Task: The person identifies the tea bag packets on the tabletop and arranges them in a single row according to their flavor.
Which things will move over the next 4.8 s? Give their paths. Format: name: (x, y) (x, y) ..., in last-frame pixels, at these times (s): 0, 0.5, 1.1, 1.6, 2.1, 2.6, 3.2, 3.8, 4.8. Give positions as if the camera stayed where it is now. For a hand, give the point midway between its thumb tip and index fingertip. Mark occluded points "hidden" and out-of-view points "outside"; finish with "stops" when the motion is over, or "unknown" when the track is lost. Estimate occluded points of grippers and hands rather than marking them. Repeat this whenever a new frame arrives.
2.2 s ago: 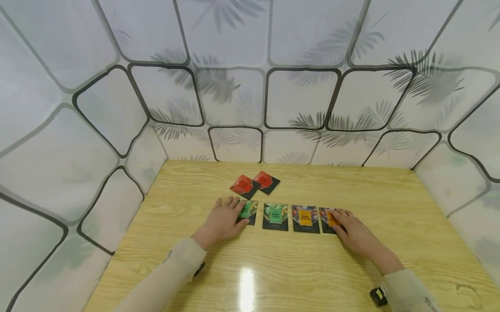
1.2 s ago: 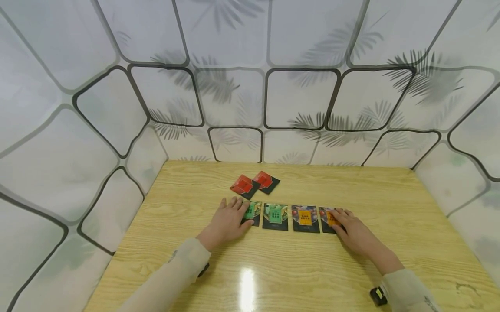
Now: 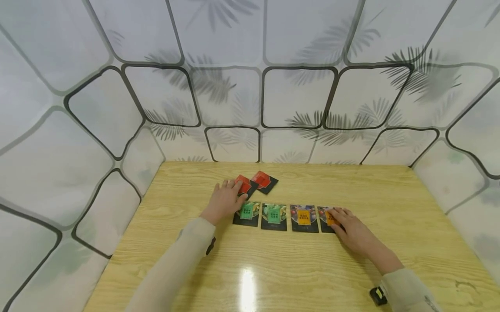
red tea bag packet: (245, 186) (245, 185) (234, 184) (229, 187) (227, 192) (225, 197) (222, 202) (220, 207) (218, 211)
left hand: (244, 188) (245, 183) (232, 183) (226, 186) (226, 190) (226, 194) (225, 200) (223, 204) (223, 208)

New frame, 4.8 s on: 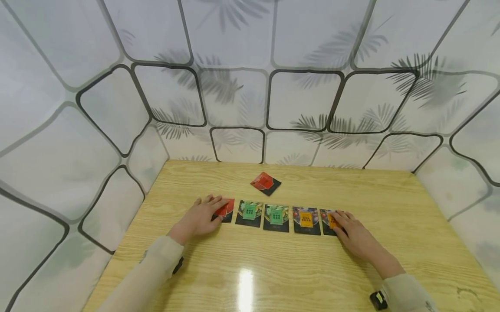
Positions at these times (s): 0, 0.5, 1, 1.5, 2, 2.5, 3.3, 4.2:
red tea bag packet: (266, 184) (266, 184) (266, 184) (266, 184) (268, 183) (262, 183) (247, 182) (220, 181)
left hand: (226, 207) (225, 207) (238, 197) (260, 184) (272, 186) (268, 188) (246, 182) (219, 181)

